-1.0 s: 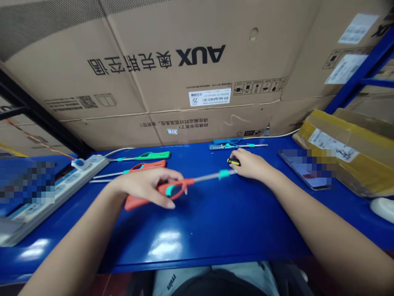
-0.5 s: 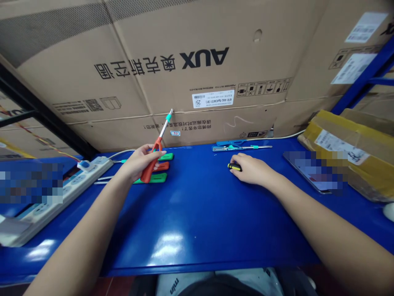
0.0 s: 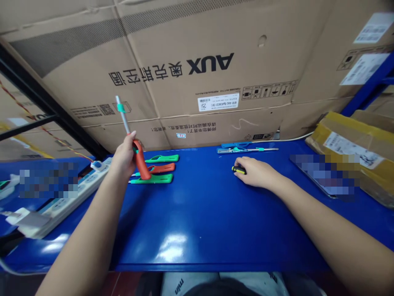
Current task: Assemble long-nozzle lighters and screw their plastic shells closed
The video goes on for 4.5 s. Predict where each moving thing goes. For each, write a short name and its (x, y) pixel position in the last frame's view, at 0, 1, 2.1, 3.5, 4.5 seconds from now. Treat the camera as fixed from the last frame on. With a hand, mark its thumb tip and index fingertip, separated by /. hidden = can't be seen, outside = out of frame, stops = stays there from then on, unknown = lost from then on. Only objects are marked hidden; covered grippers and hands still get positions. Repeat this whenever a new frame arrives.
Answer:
orange long-nozzle lighter: (135, 146) (194, 162) (195, 165) (194, 170) (196, 167)
black and yellow screwdriver: (241, 171) hidden (251, 177) stops
left hand: (136, 133)/(137, 146) (189, 151)/(191, 159) (186, 152)/(191, 161) (184, 153)/(194, 160) (184, 154)/(193, 154)
right hand: (236, 173)/(236, 169) (225, 165)/(223, 165) (214, 171)/(217, 175) (207, 194)/(206, 199) (210, 189)/(207, 196)

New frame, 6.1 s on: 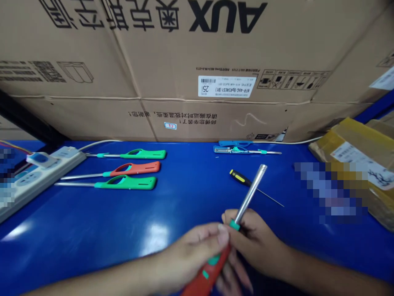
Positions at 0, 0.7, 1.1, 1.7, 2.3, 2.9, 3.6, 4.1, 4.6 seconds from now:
orange long-nozzle lighter: (223, 244) (217, 230) (214, 229) (213, 233) (211, 235) (203, 206) (188, 161) (177, 164) (142, 161)
green long-nozzle lighter: (129, 155) (129, 155) (129, 155) (129, 155) (129, 155) (129, 155) (137, 157) (126, 133) (191, 183)
left hand: (227, 225)/(238, 259) (226, 224)/(227, 239) (225, 220)/(222, 236) (228, 223)/(221, 241) (225, 224)/(222, 237) (204, 189)/(216, 211) (147, 158)/(146, 149) (144, 134)/(148, 122) (205, 201)/(228, 193)
right hand: (215, 227)/(232, 245) (226, 187)/(226, 198) (219, 206)/(219, 214) (218, 208)/(219, 217) (217, 210)/(219, 218) (215, 213)/(208, 203) (211, 181)/(206, 178) (198, 178)/(194, 167) (190, 159)/(184, 164)

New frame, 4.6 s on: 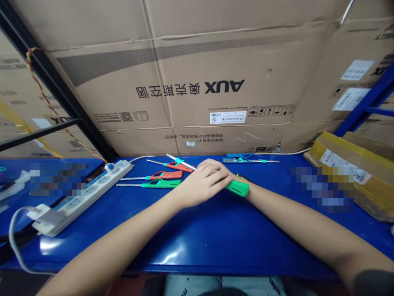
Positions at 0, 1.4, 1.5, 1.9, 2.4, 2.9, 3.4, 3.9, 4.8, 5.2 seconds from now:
green long-nozzle lighter: (209, 175) (214, 174) (214, 174) (214, 176) (214, 173) (215, 176) (211, 176) (239, 204) (237, 205) (236, 206)
left hand: (218, 185)/(233, 179) (206, 167)/(209, 167) (206, 167)/(208, 167) (207, 170)/(208, 170) (205, 165)/(208, 165) (208, 171)/(207, 171) (220, 179)/(227, 181) (241, 212)/(236, 226) (238, 208)/(234, 224) (238, 207)/(238, 224)
right hand: (207, 161)/(203, 166) (235, 189)/(232, 193) (234, 190)/(230, 194) (234, 194)/(227, 192) (236, 191)/(230, 194) (235, 192)/(231, 196) (228, 200)/(223, 205) (237, 182)/(249, 198) (237, 185)/(246, 205) (235, 186)/(245, 205)

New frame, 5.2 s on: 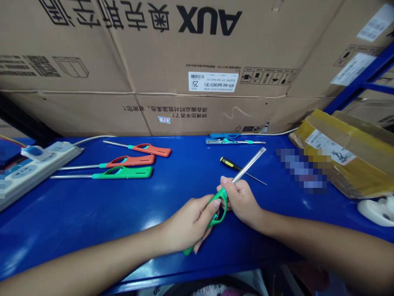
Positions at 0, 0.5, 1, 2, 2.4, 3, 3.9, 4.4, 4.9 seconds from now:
green long-nozzle lighter: (219, 201) (211, 195) (215, 196) (217, 199) (217, 195) (216, 196) (210, 201) stops
left hand: (221, 202)/(219, 220) (216, 186)/(217, 203) (217, 185)/(218, 206) (216, 194)/(218, 215) (218, 193)/(216, 208) (216, 192)/(216, 208) (213, 187)/(222, 198) (213, 189)/(218, 204) (211, 188)/(225, 203)
right hand: (219, 177)/(229, 197) (209, 178)/(221, 186) unknown

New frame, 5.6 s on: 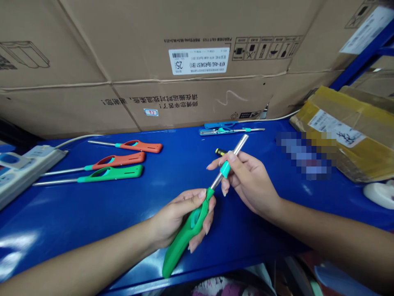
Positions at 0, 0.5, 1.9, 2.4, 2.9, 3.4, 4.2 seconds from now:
orange long-nozzle lighter: (129, 146) (129, 146) (129, 146) (129, 146) (129, 146) (129, 146) (112, 153)
green long-nozzle lighter: (204, 206) (200, 202) (194, 202) (197, 199) (196, 205) (157, 147) (131, 139)
left hand: (205, 191)/(211, 209) (206, 183)/(213, 210) (209, 182)/(217, 196) (216, 190)/(221, 204) (215, 189)/(218, 209) (170, 146)/(181, 149) (148, 151)/(145, 144)
right hand: (228, 153)/(219, 167) (204, 179)/(195, 185) (207, 169)/(205, 174) (206, 176)/(204, 179) (201, 177)/(193, 183) (192, 179)/(195, 180) (151, 143)/(152, 136)

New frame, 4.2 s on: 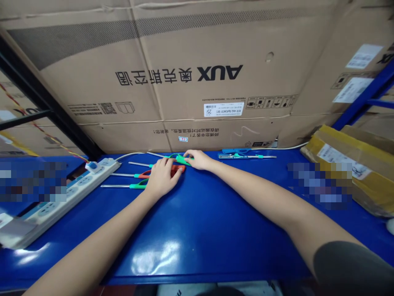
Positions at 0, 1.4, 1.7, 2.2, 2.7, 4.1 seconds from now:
green long-nozzle lighter: (174, 158) (156, 160) stops
bare lighter mechanism with metal nozzle: (245, 156) (248, 160) (251, 156) (243, 178) (229, 196) (232, 201)
left hand: (182, 168)/(178, 162) (229, 162)/(229, 154) unknown
right hand: (182, 161)/(182, 156) (252, 159)/(249, 160) (250, 155)/(249, 156) (240, 180)/(240, 177) (235, 203)/(239, 203) (230, 189)/(232, 190)

